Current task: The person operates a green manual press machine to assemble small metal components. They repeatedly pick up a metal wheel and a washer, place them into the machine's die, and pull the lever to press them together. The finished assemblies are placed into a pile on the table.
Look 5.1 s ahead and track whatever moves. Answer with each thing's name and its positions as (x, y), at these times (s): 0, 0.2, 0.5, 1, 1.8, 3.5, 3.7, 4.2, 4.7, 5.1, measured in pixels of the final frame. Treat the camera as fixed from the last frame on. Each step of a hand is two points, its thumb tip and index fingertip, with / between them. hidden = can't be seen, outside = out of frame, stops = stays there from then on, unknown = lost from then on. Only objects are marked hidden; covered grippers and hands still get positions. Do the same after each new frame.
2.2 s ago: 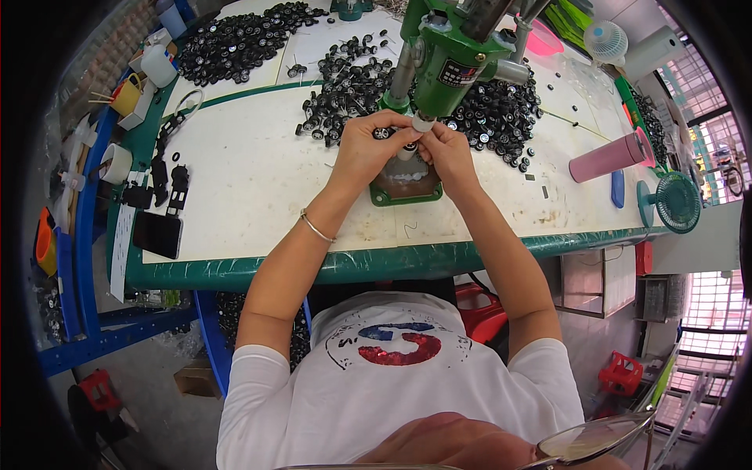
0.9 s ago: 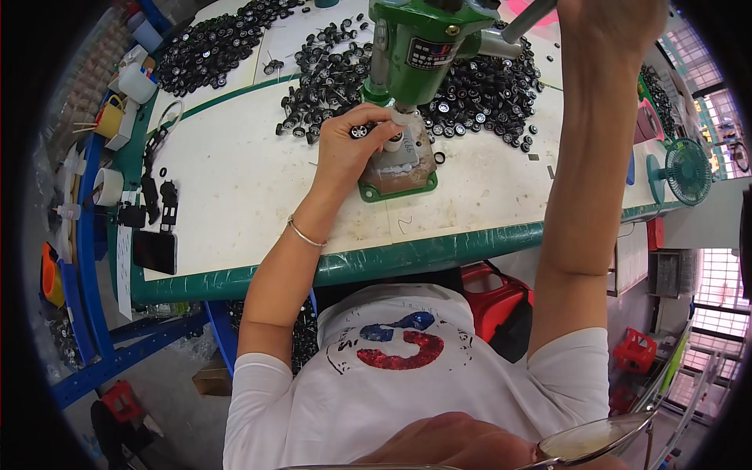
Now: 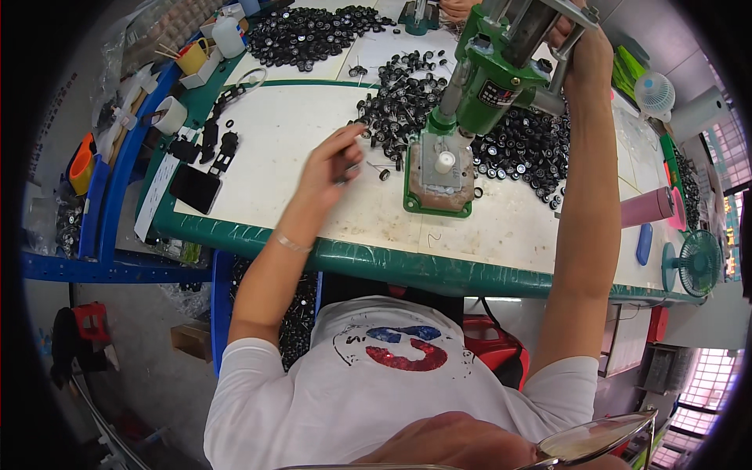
bunch of black wheels on axles: (342, 164) (261, 254) hidden hidden hidden hidden hidden hidden hidden hidden
black wheels on axles: (383, 174) (383, 174) (383, 174) (383, 169) (416, 166) (359, 129) (354, 128) (358, 142) (370, 139) (379, 130)
left hand: (348, 136)/(355, 135) (270, 221)/(275, 225) (264, 307)/(258, 297) (381, 181)/(380, 168) (415, 177)/(417, 159) (363, 124)/(354, 118) (358, 121)/(348, 117) (380, 133)/(370, 122) (389, 135)/(380, 124) (385, 138)/(379, 122)
right hand: (568, 3)/(555, 7) (595, 64)/(578, 63) (516, 162)/(513, 164) (480, 184)/(484, 171) (482, 195)/(490, 181) (483, 189)/(481, 184) (489, 187)/(488, 182) (480, 190)/(479, 185) (488, 192)/(488, 186) (489, 195)/(489, 186)

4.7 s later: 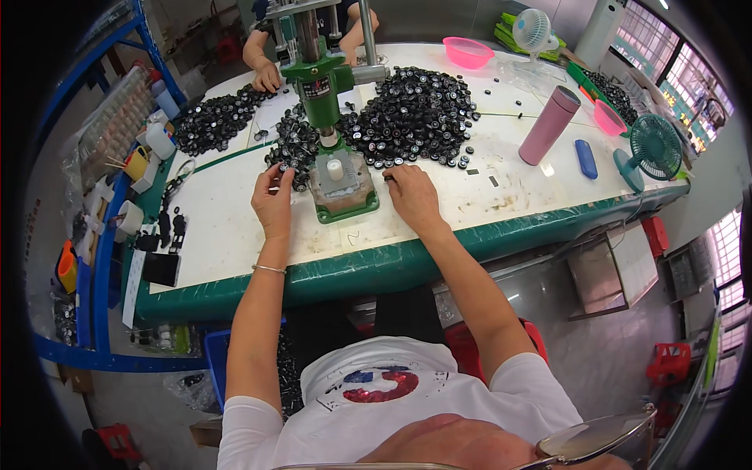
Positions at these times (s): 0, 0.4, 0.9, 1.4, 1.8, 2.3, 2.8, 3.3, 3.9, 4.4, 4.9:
metal press lever: (367, 33) (367, 33) (367, 33) (367, 33) (367, 33) (367, 33) (367, 33) (363, 51) (353, 57) (375, 41) (362, 44)
black wheels on axles: (276, 181) (277, 170) (300, 162) (308, 147) (323, 154) (337, 154) (336, 157) (336, 158) (341, 160) (332, 152) (285, 206)
small black wheel: (388, 177) (388, 176) (381, 181) (353, 173) (331, 167) (332, 167) (334, 167) (334, 167) (334, 165) (334, 163) hidden
left hand: (291, 172)/(282, 167) (286, 175)/(279, 165) (304, 172)/(297, 156) (311, 156)/(310, 151) (322, 163)/(323, 158) (336, 164)/(336, 160) (337, 157)/(339, 152) (338, 158)/(339, 155) (345, 160)/(342, 146) (330, 152)/(330, 140) (300, 212)/(296, 204)
right hand: (392, 182)/(389, 177) (391, 183)/(388, 176) (384, 186)/(379, 178) (340, 172)/(336, 163) (340, 172)/(336, 163) (365, 150)/(363, 136) outside outside outside/(406, 6) outside (394, 123)/(394, 119)

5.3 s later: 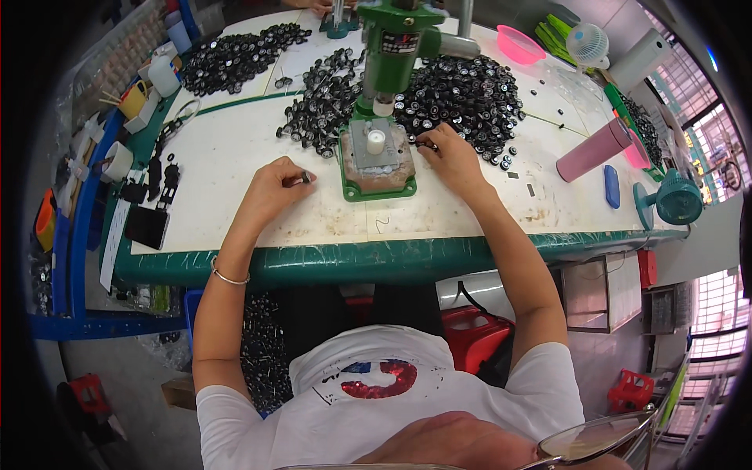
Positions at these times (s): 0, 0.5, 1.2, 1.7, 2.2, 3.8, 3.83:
black wheels on axles: (300, 179) (304, 161) (341, 130) (374, 119) (367, 122) (316, 154) (315, 154)
small black wheel: (419, 143) (389, 133) (375, 136) (375, 136) (375, 136) hidden hidden
left hand: (309, 189)/(310, 181) (310, 176)/(318, 171) (360, 142)/(359, 134) (387, 130)/(386, 121) (387, 131)/(386, 121) (326, 160)/(321, 152) (325, 160)/(320, 153)
right hand: (423, 149)/(423, 142) (398, 128)/(389, 125) (397, 119)/(388, 116) outside outside (433, 132)/(434, 124) (429, 144)/(430, 133)

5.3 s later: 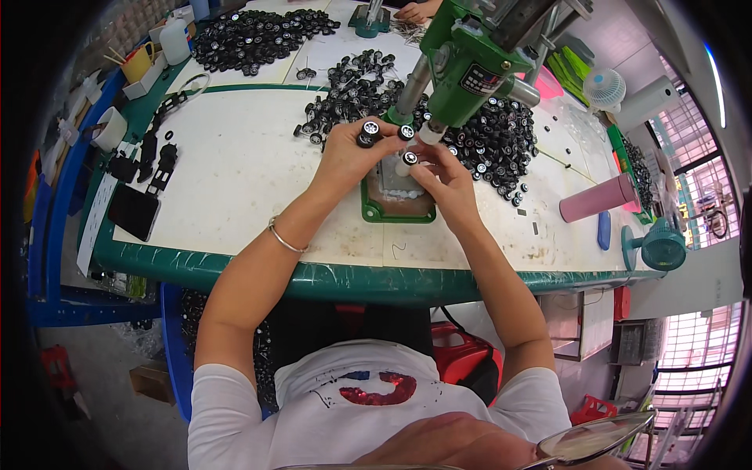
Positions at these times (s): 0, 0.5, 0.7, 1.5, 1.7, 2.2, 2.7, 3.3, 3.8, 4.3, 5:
metal press lever: (541, 53) (541, 53) (541, 52) (562, 83) (567, 82) (542, 61) (536, 59) (536, 59) (536, 59) (536, 59) (537, 65)
black wheels on axles: (369, 133) (389, 137) (389, 138) (385, 141) (385, 142) (386, 138) (321, 162) (302, 156) (302, 145) (389, 136) (384, 134)
small black wheel: hidden hidden hidden hidden hidden hidden hidden (465, 170) (409, 157) stops
left hand: (400, 142)/(400, 138) (423, 151)/(421, 144) (421, 150)/(422, 144) (414, 156)/(416, 150) (416, 155)/(418, 144) (417, 147)/(417, 143) (319, 166)/(332, 153) (309, 160)/(312, 149) (334, 154)/(330, 148) (422, 153)/(417, 147) (420, 150)/(418, 146)
right hand: (412, 171)/(416, 141) (569, 50)/(543, 37) outside (668, 73)/(660, 95) (665, 78)/(652, 98) outside (501, 120)/(496, 128) (463, 170)/(465, 166) (411, 150)/(406, 148) (508, 106)/(488, 103) outside

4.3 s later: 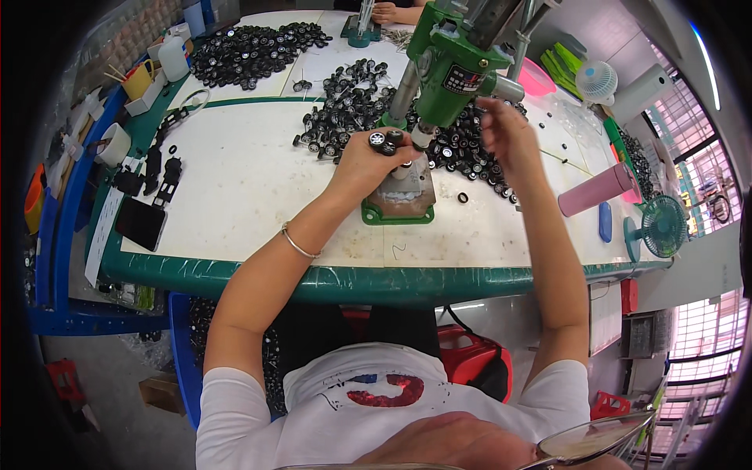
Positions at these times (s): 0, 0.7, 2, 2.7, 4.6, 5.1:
metal press lever: (519, 53) (520, 62) (536, 78) (517, 57) (522, 61) (538, 70)
black wheels on axles: (384, 142) (379, 140) (377, 148) (329, 163) (380, 143) (380, 147)
left hand: (416, 156)/(411, 151) (414, 153)/(412, 149) (412, 157)/(411, 150) (341, 171)/(331, 159) (419, 152)/(414, 145) (414, 157)/(410, 151)
right hand: (498, 105)/(478, 104) outside (621, 23)/(608, 57) (497, 92)/(490, 90) outside (629, 19)/(616, 38)

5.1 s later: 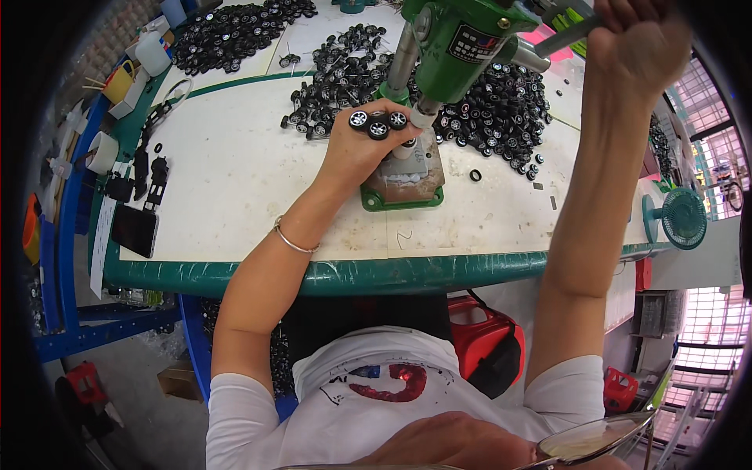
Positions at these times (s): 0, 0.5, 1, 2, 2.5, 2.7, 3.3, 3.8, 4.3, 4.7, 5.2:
metal press lever: (570, 35) (563, 34) (534, 20) (540, 11) (540, 11) (540, 11) (540, 11) (540, 18) (576, 47) (566, 36) (545, 19)
black wheels on axles: (377, 123) (379, 123) (310, 129) (314, 111) (330, 122) (337, 124) (380, 112) (376, 117) (377, 122) (381, 121) (313, 124)
small black wheel: hidden hidden hidden (438, 102) (403, 138) (405, 140) (406, 142) (406, 142) (406, 142) hidden hidden
left hand: (418, 134)/(413, 126) (414, 132)/(410, 120) (347, 141)/(329, 148) (359, 112)/(357, 106) (372, 118)/(371, 115) (382, 123)/(378, 121) (419, 128)/(407, 118) (422, 130)/(409, 120) (419, 135)/(407, 128) (422, 133)/(413, 130) (335, 148)/(319, 144)

